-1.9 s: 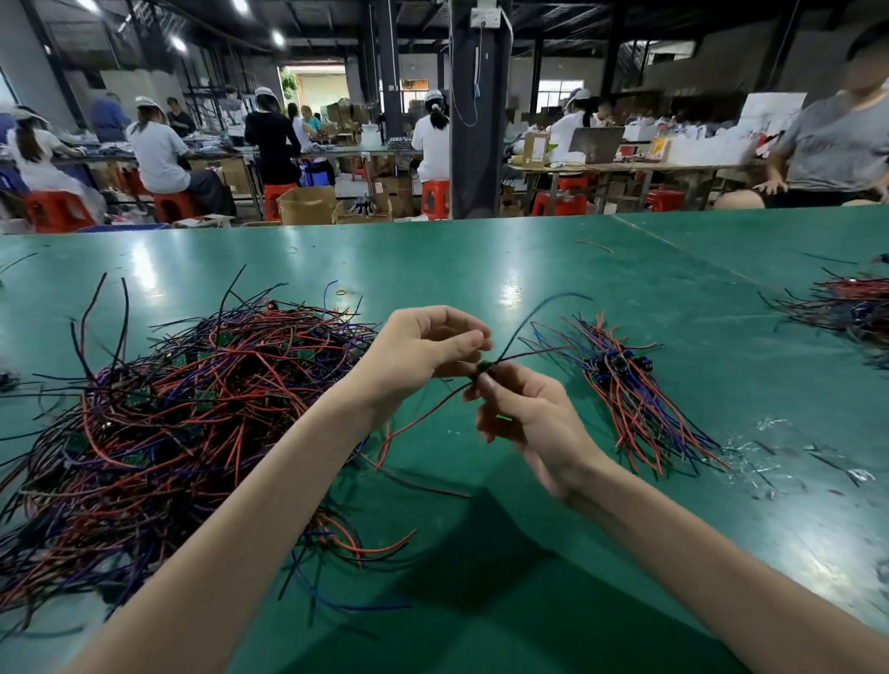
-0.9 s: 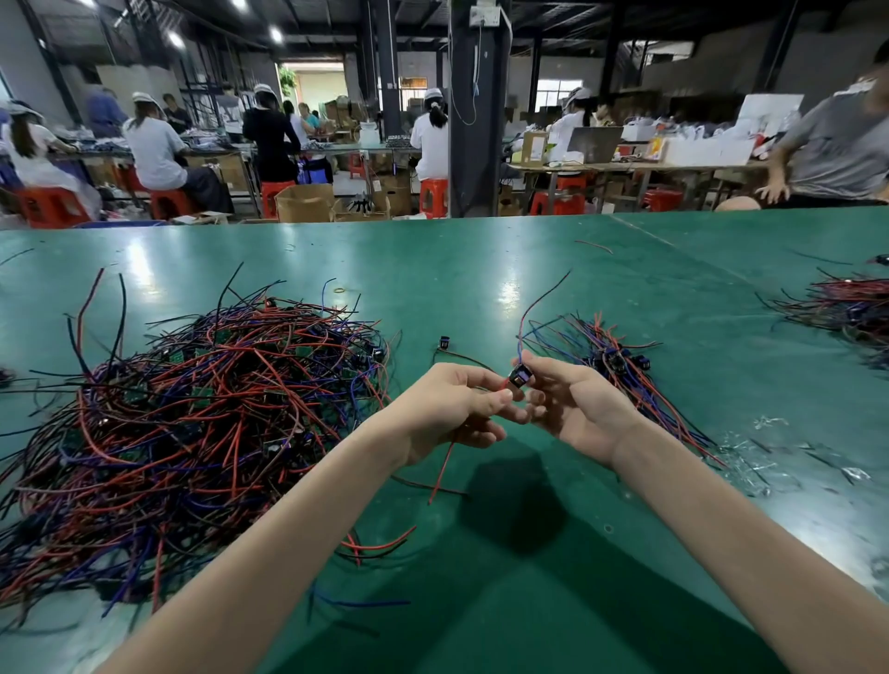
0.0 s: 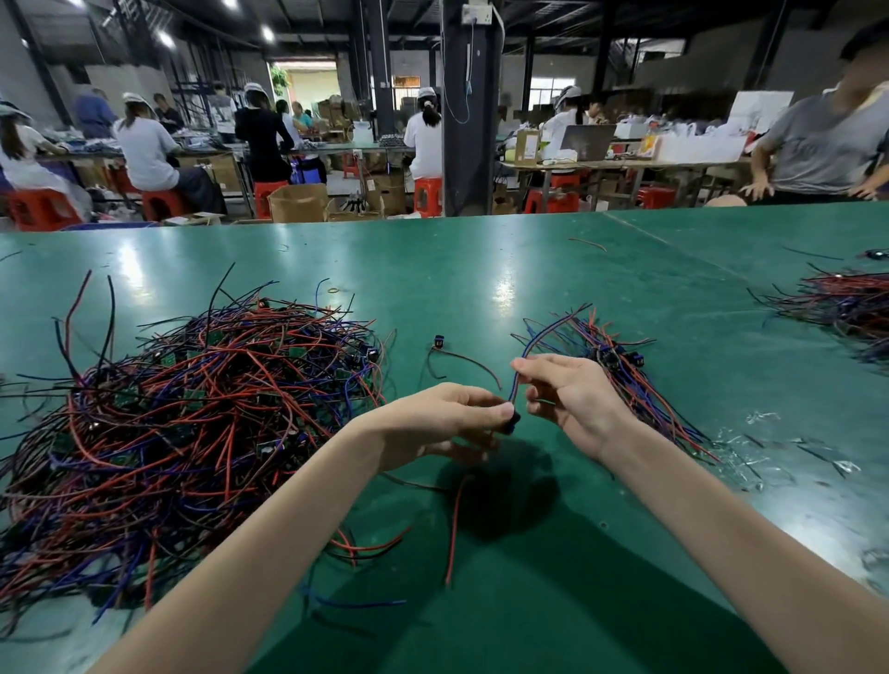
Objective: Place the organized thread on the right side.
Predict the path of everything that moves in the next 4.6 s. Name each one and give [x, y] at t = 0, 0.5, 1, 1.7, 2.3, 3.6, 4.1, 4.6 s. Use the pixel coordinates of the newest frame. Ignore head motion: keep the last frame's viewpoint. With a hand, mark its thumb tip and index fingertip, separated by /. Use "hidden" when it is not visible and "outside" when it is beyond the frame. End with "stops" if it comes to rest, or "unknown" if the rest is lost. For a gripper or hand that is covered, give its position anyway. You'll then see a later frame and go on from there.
wire harness with black module and red and blue leads: [508, 420] [495, 435] [489, 436] [486, 439] [491, 442] [521, 448] [523, 451] [471, 392]
left hand: [512, 412]/[520, 419] [517, 429]/[513, 436] [514, 418]/[523, 432] [507, 428]/[506, 435] [508, 432]/[506, 440] [546, 428]/[538, 434] [550, 430]/[542, 437] [487, 373]/[487, 375]
right hand: [510, 365]/[517, 367] [531, 348]/[531, 357] [566, 331]/[563, 343] [567, 337]/[571, 343] [570, 337]/[569, 354] [578, 335]/[586, 335] [572, 336]/[586, 339] [519, 341]/[505, 371]

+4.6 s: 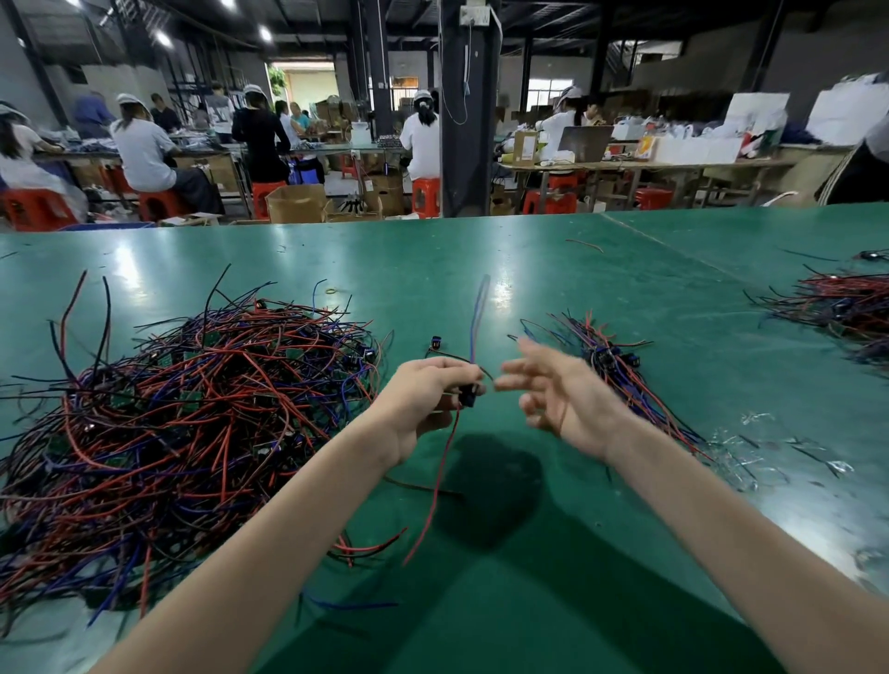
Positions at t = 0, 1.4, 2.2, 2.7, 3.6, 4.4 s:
wire harness with black module and red and blue leads: [467, 393] [429, 347] [391, 333] [389, 332] [467, 366] [592, 334]
left hand: [483, 374]/[483, 377] [426, 341]/[425, 333] [388, 327]/[387, 314] [386, 327]/[385, 317] [468, 355]/[470, 354] [410, 320]/[431, 318]
right hand: [515, 342]/[501, 372] [438, 445]/[452, 447] [435, 445]/[431, 441] [433, 443]/[421, 429] [454, 395]/[451, 404] [582, 354]/[581, 355]

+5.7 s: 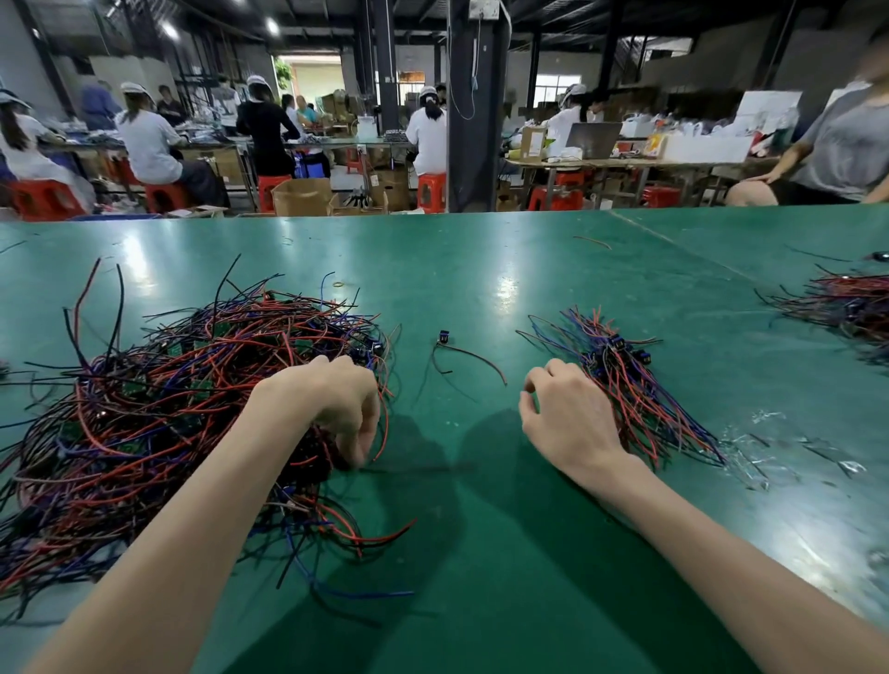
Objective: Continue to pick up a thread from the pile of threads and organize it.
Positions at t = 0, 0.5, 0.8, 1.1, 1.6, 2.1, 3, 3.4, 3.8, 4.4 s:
small green board with red and black wires: hidden [424, 364] [458, 373] [474, 365] [521, 342] [491, 351] [457, 365] [422, 377] [381, 392] hidden
wire harness with blue-black module and red, black and blue leads: hidden [420, 398] [439, 442] [444, 456] [439, 461] [389, 469] [394, 497] [423, 442] [441, 343] [475, 352]
small black connector with short wires: [451, 347] [451, 347] [451, 347] [451, 347] [451, 347] [451, 347] [451, 347] [383, 345] hidden hidden
left hand: [362, 468]/[365, 450] [426, 345]/[422, 343] [451, 334]/[449, 329] [463, 337]/[461, 325] [411, 365]/[428, 363] [380, 346]/[395, 368] [367, 476]/[373, 459] [383, 442]/[384, 428] [408, 362]/[405, 360] [467, 358]/[464, 359]
right hand: [524, 385]/[531, 389] [503, 394]/[497, 401] [463, 387]/[460, 374] [474, 375]/[469, 373] [515, 350]/[506, 347] [490, 354]/[488, 347] [465, 364]/[468, 340] [367, 398]/[373, 390] [432, 363]/[412, 345] [468, 366]/[463, 361]

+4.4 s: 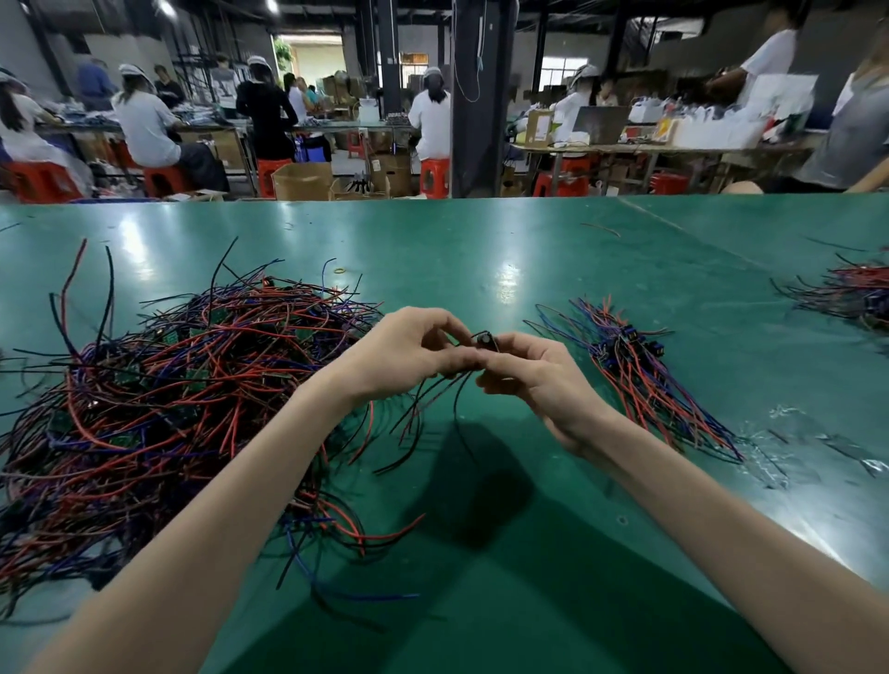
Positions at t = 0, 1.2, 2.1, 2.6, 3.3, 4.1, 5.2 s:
wire harness with blue-black module and red, black and blue leads: [483, 342] [479, 353] [458, 349] [463, 353] [472, 358] [491, 393] [489, 405]
left hand: [475, 349]/[471, 349] [434, 318]/[454, 321] [466, 352]/[463, 360] [469, 327]/[470, 376] [474, 340]/[483, 354] [478, 376]/[483, 367] [477, 356]/[492, 367]
right hand: [475, 357]/[470, 352] [482, 383]/[460, 360] [480, 367]/[478, 368] [486, 377]/[478, 368] [498, 351]/[495, 353] [467, 365]/[487, 365] [471, 386]/[467, 398]

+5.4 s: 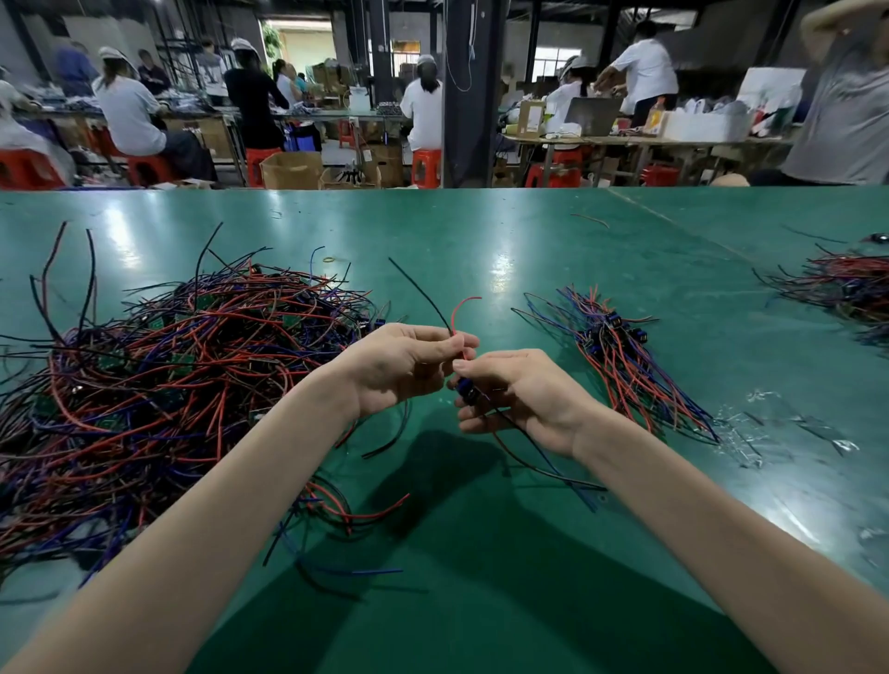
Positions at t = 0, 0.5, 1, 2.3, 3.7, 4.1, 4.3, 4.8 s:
wire harness with blue-black module and red, black and blue leads: [468, 389] [464, 399] [464, 400] [469, 408] [473, 410] [463, 420] [465, 413] [461, 403]
left hand: [466, 346]/[477, 348] [468, 358]/[476, 355] [427, 303]/[425, 309] [396, 285]/[404, 301] [387, 270]/[403, 278] [396, 279]/[390, 290] [382, 270]/[394, 285] [376, 258]/[396, 275]
right hand: [448, 370]/[450, 383] [448, 379]/[457, 392] [442, 384]/[451, 399] [443, 394]/[452, 409] [447, 398]/[461, 415] [436, 405]/[449, 422] [435, 399]/[447, 418] [442, 383]/[439, 402]

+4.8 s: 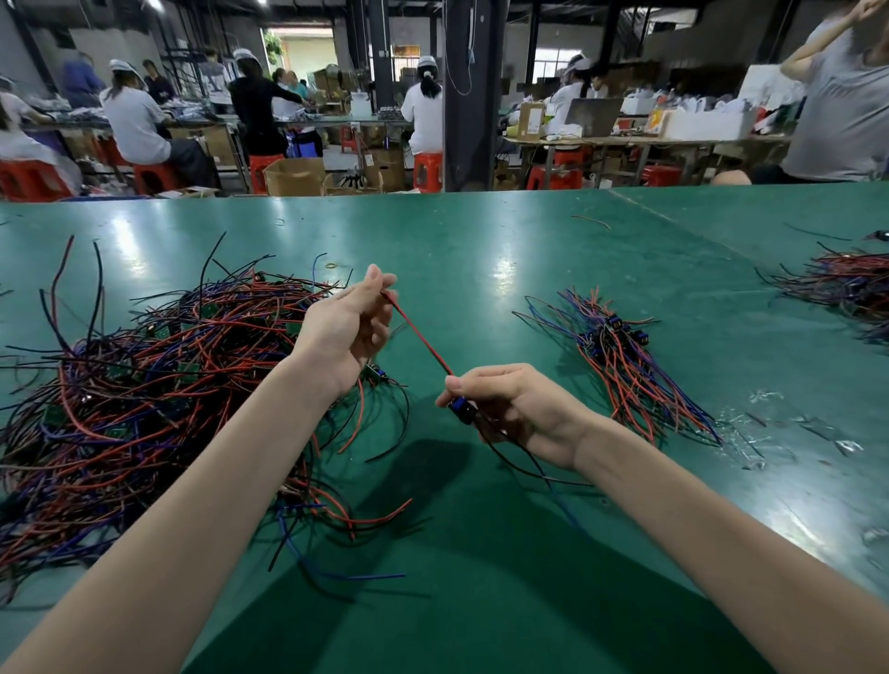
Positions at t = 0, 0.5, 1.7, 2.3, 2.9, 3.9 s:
wire harness with blue-black module and red, black and blue leads: [463, 409] [487, 364] [468, 371] [503, 350] [525, 328] [532, 331]
left hand: [377, 266]/[397, 283] [488, 388]/[509, 402] [472, 405]/[493, 414] [494, 427]/[513, 425] [501, 436]/[525, 456] [529, 445]/[544, 466]
right hand: [443, 389]/[441, 408] [482, 341]/[471, 350] [463, 397]/[464, 363] [491, 375]/[502, 341] [513, 353]/[529, 323] [519, 354]/[532, 320]

